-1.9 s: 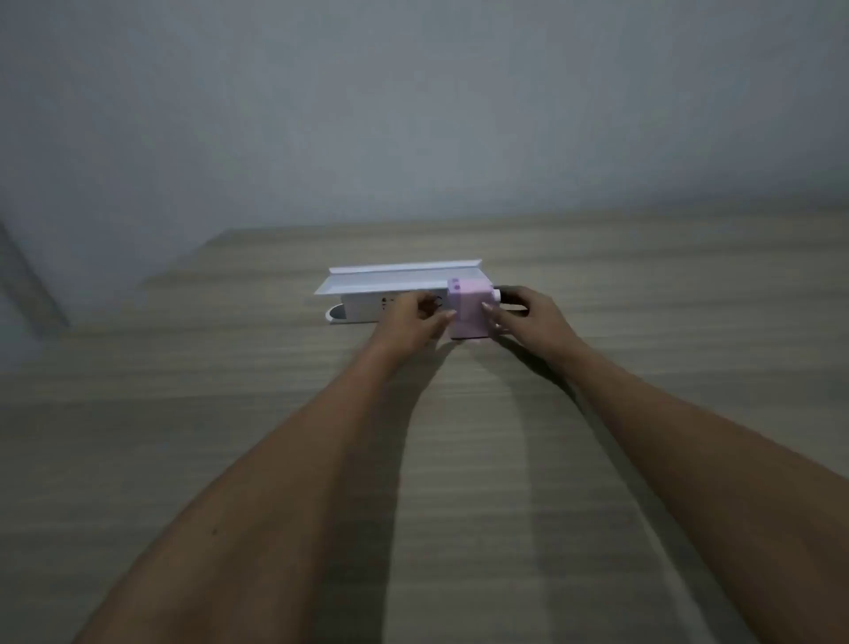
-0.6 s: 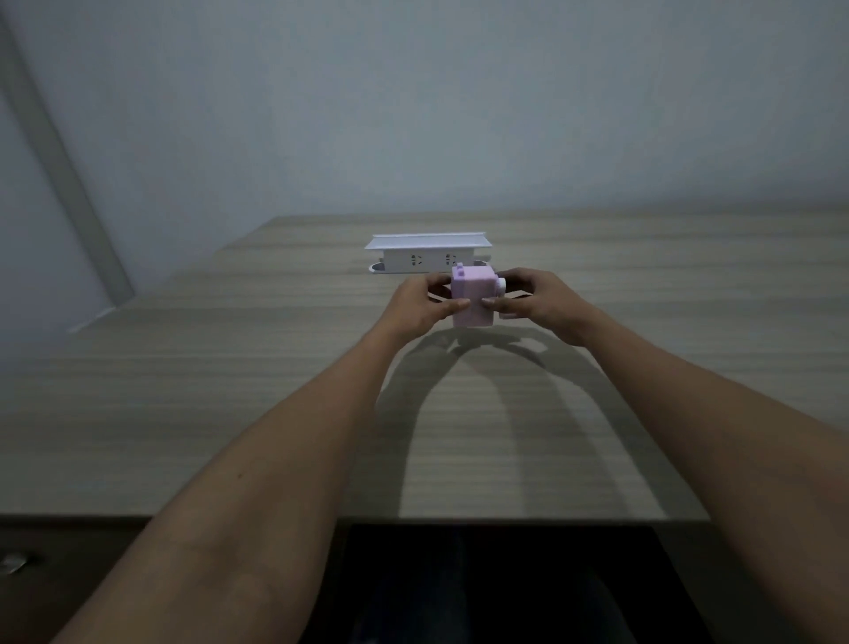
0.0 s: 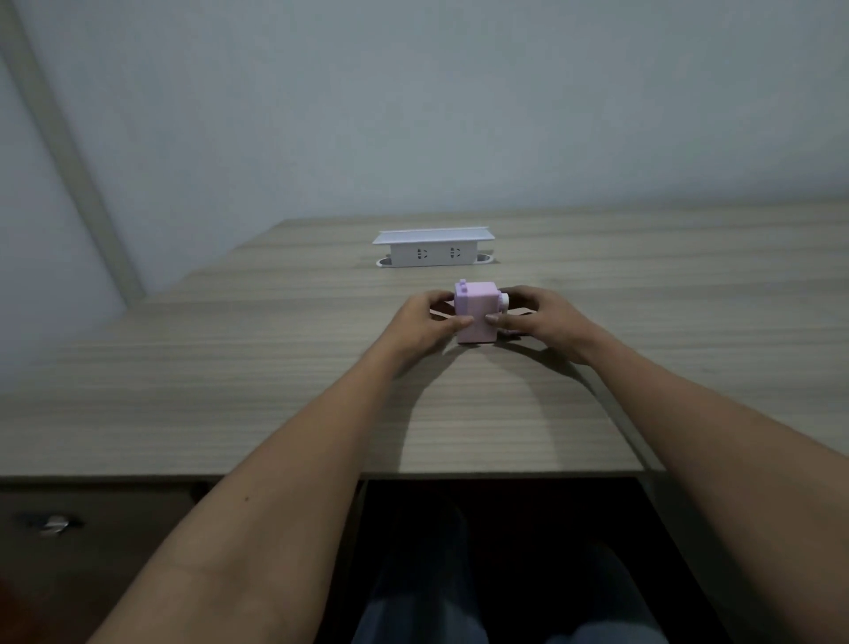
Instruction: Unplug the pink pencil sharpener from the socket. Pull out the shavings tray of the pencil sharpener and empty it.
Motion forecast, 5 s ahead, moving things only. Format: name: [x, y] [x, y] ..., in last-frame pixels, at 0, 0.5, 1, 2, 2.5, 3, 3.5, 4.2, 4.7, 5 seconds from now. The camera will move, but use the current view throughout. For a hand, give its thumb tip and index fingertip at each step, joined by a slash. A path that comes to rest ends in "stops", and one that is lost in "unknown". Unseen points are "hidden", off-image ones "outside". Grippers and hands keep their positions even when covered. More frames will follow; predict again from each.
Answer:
translucent pink shavings tray: hidden hidden [422, 326] [605, 193] outside outside outside outside outside outside
left hand: [470, 321]/[462, 301] [463, 343]/[456, 317] [411, 338]/[401, 313] [590, 210]/[576, 185] outside outside outside outside outside outside
right hand: [492, 323]/[490, 298] [494, 334]/[488, 313] [492, 334]/[487, 311] [625, 205]/[617, 188] outside outside outside outside outside outside

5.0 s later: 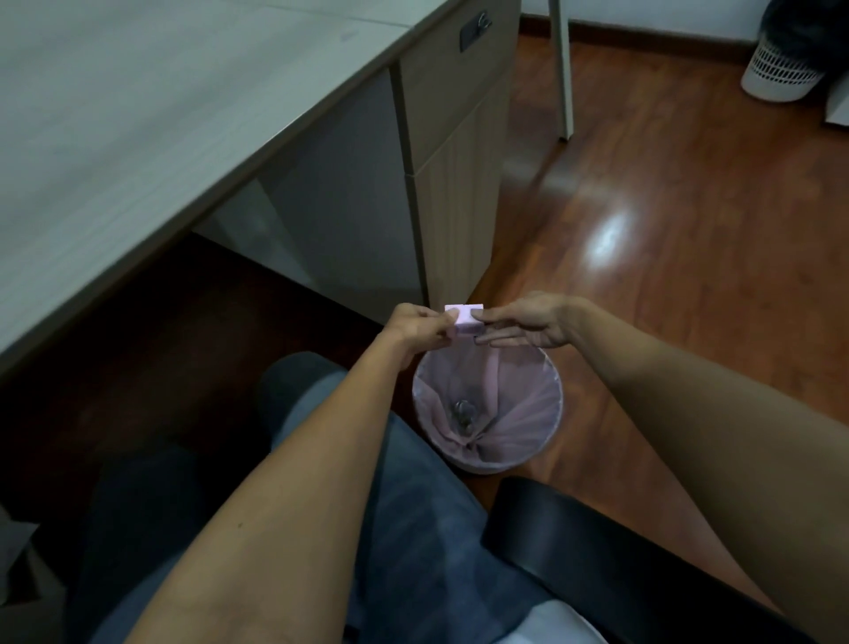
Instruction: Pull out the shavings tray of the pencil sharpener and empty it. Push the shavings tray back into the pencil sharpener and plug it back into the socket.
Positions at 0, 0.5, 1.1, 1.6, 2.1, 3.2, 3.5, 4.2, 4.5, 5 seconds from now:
translucent pink shavings tray: [464, 317] [462, 252] [429, 2] outside outside outside outside hidden hidden hidden
left hand: [456, 317]/[450, 328] [449, 282]/[438, 247] [425, 41]/outside outside outside outside outside outside outside outside
right hand: [472, 317]/[475, 325] [480, 282]/[482, 249] [462, 56]/outside outside outside outside outside outside outside outside

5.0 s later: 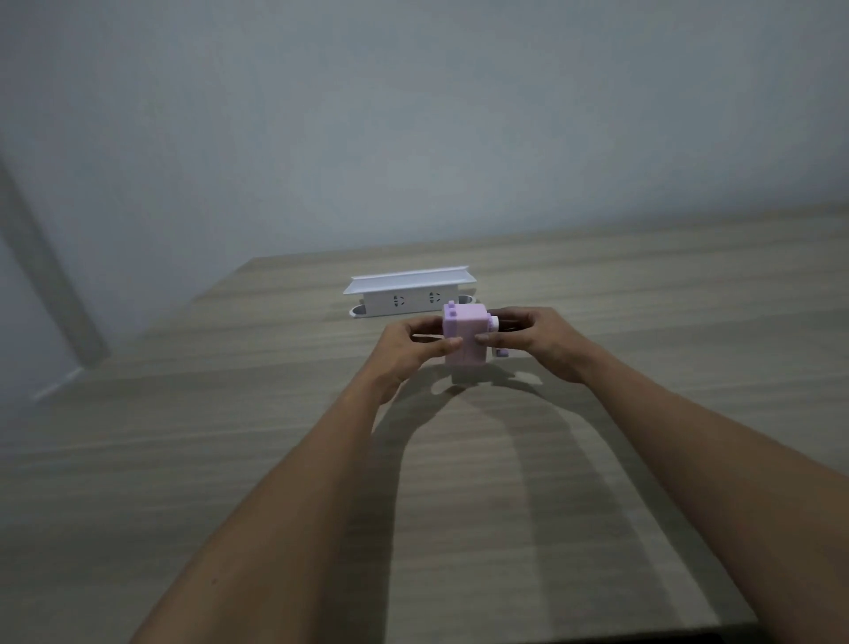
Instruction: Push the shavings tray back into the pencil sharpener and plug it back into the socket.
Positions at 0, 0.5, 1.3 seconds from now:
pink pencil sharpener: [467, 333] [462, 303] [462, 301]
left hand: [458, 344]/[452, 321] [457, 310]/[449, 294] [458, 306]/[444, 297]
right hand: [485, 342]/[478, 317] [475, 307]/[474, 290] [475, 305]/[487, 289]

